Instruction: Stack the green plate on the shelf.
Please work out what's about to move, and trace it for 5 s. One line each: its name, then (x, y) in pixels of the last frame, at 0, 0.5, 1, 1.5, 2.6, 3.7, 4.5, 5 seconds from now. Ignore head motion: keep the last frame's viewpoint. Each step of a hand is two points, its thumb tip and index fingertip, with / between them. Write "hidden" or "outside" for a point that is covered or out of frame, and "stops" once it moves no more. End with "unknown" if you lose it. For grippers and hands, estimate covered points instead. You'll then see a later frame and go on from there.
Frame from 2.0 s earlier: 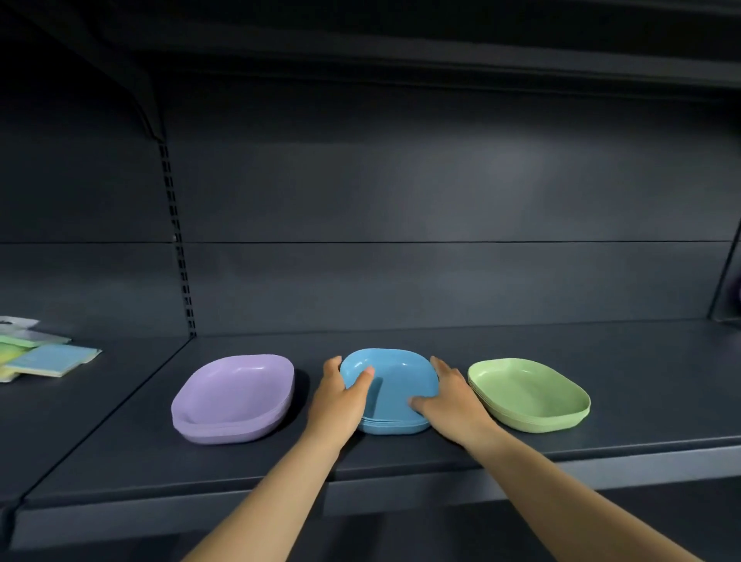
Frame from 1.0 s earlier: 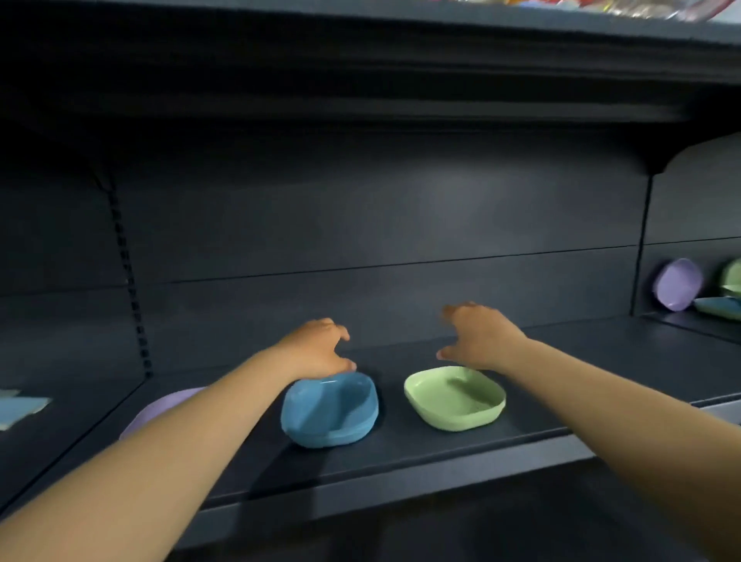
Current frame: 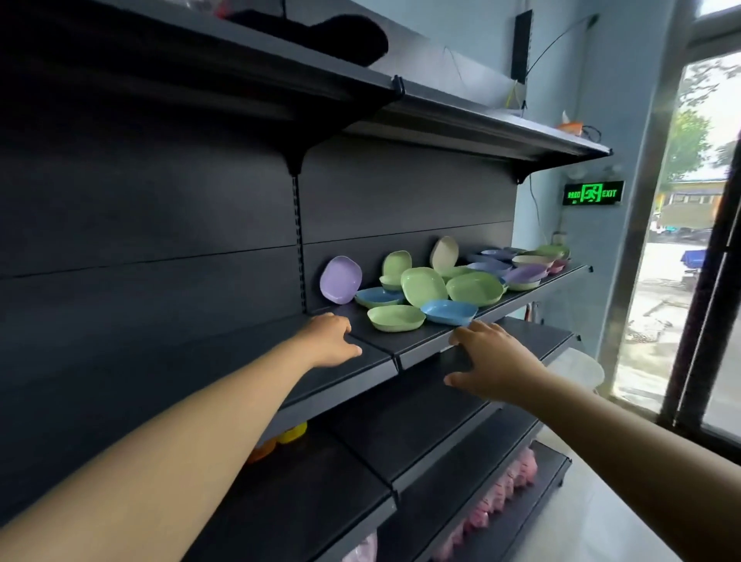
small green plate: (396, 317) (396, 317) (392, 323) (394, 318) (165, 363) outside outside outside
small green plate: (424, 286) (424, 286) (424, 286) (417, 290) (235, 298) outside outside outside
left hand: (361, 346)/(349, 329) (393, 310)/(377, 300) (388, 329)/(373, 324) (384, 328)/(376, 325) (123, 388)/(87, 388) outside outside outside
right hand: (438, 376)/(444, 334) (459, 302)/(461, 278) (433, 287)/(426, 260) (421, 285)/(410, 272) (245, 296)/(247, 287) (14, 384)/(35, 379) outside outside

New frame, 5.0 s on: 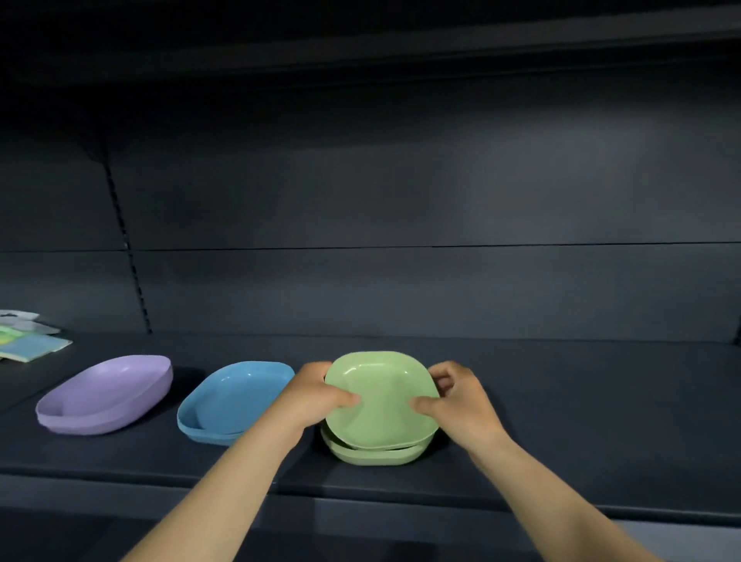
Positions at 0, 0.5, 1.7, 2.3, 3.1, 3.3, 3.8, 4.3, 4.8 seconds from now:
small green plate: (381, 400) (378, 413) (409, 442) stops
left hand: (358, 401)/(359, 384) (354, 420)/(353, 368) (485, 401)/(467, 351) outside outside outside outside outside outside
right hand: (408, 402)/(418, 381) (406, 425)/(393, 378) (614, 421)/(594, 356) outside outside outside outside outside outside

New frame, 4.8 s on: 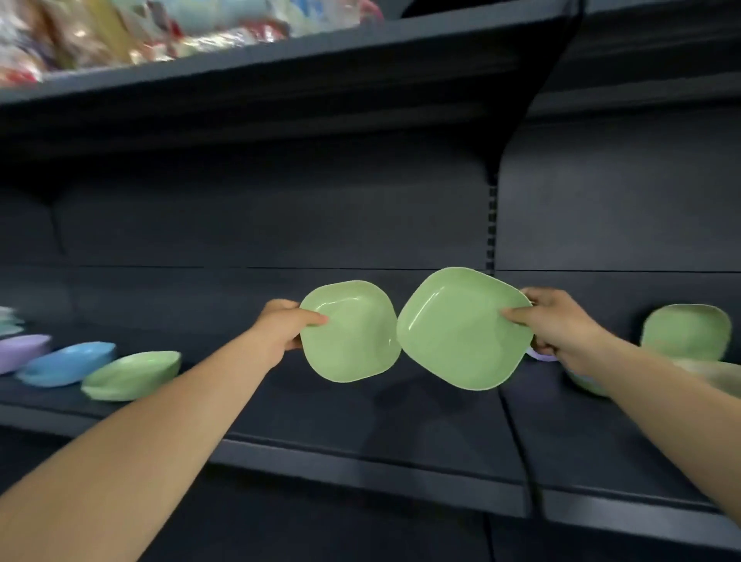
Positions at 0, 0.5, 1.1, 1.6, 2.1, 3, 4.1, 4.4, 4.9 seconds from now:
small green plate: (350, 331) (116, 354) (126, 360) (135, 374) (137, 374) (109, 382) stops
large green plate: (465, 328) (230, 348) (207, 370) (208, 384) (204, 386) (199, 396) stops
left hand: (325, 322)/(319, 315) (104, 338)/(97, 332) (118, 354)/(116, 352) (127, 374)/(135, 361) (130, 380)/(140, 360) (158, 336)/(168, 318) (587, 392)/(579, 361) (702, 361)/(675, 327) (675, 325)/(640, 300)
right hand: (504, 313)/(500, 313) (273, 326)/(279, 328) (234, 355)/(244, 353) (242, 378)/(244, 374) (231, 389)/(242, 379) (250, 349)/(273, 337) outside outside outside

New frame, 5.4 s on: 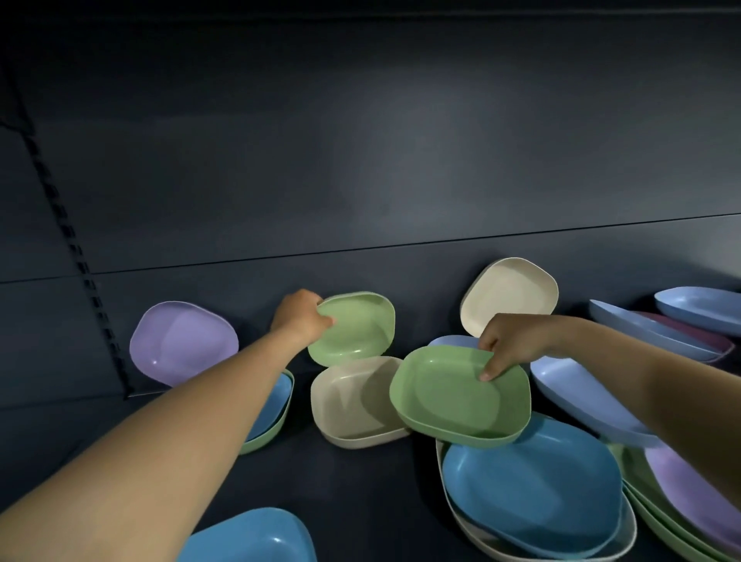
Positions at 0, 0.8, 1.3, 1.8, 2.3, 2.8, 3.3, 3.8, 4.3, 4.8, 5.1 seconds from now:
small green plate: (352, 329) outside hidden hidden outside outside outside outside outside stops
large green plate: (460, 395) (107, 403) hidden outside outside outside outside outside outside stops
left hand: (334, 318)/(325, 321) outside unknown
right hand: (479, 381)/(495, 373) (174, 332)/(180, 330) outside outside outside outside outside outside outside outside outside

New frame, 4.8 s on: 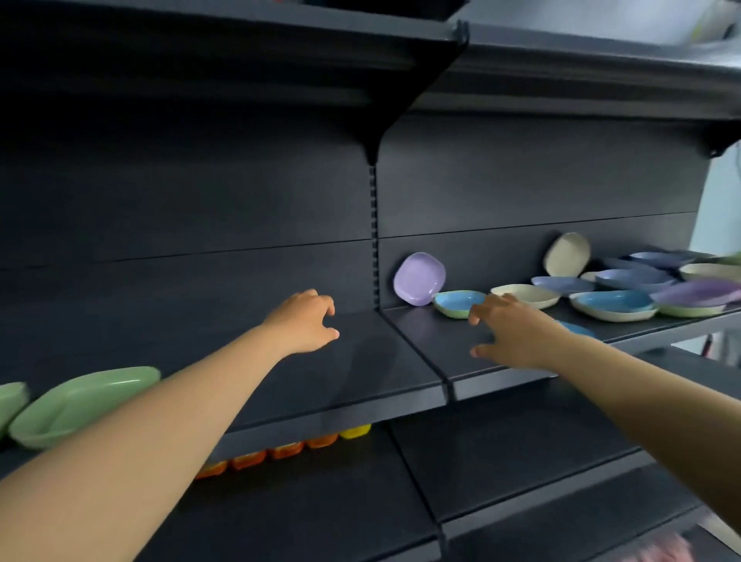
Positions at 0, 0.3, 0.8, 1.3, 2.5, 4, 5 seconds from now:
blue square plate: (577, 330) (577, 330) (577, 330) (560, 323) (562, 307) outside outside
blue square plate: (614, 301) (614, 301) (614, 301) (614, 301) (604, 294) (192, 388) outside
left hand: (339, 325)/(334, 308) (469, 303)/(455, 294) (544, 339)/(512, 318) (534, 335)/(509, 330) (532, 319)/(513, 310) outside outside
right hand: (466, 345)/(466, 315) (588, 320)/(584, 296) (637, 298)/(634, 284) (618, 297)/(612, 281) (616, 267)/(602, 269) (201, 346)/(194, 342) outside

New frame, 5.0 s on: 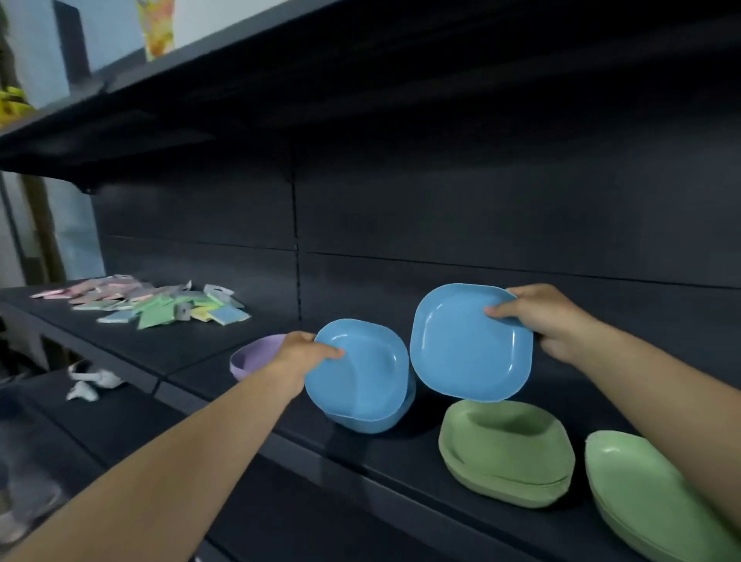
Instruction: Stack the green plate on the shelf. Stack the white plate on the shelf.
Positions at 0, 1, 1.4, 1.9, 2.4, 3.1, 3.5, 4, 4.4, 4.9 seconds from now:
blue square plate: (358, 370) (334, 407) (334, 407) (334, 407) (334, 407) hidden hidden hidden hidden hidden
blue square plate: (471, 342) (397, 387) (390, 396) (391, 397) (392, 391) (392, 391) hidden hidden hidden hidden
left hand: (345, 354)/(338, 351) (356, 347)/(367, 351) (360, 359)/(369, 349) (349, 385)/(373, 350) (360, 379)/(376, 355) outside unknown
right hand: (486, 313)/(480, 307) (403, 371)/(399, 364) (393, 367)/(410, 363) (390, 402)/(402, 357) (384, 375)/(414, 355) outside unknown

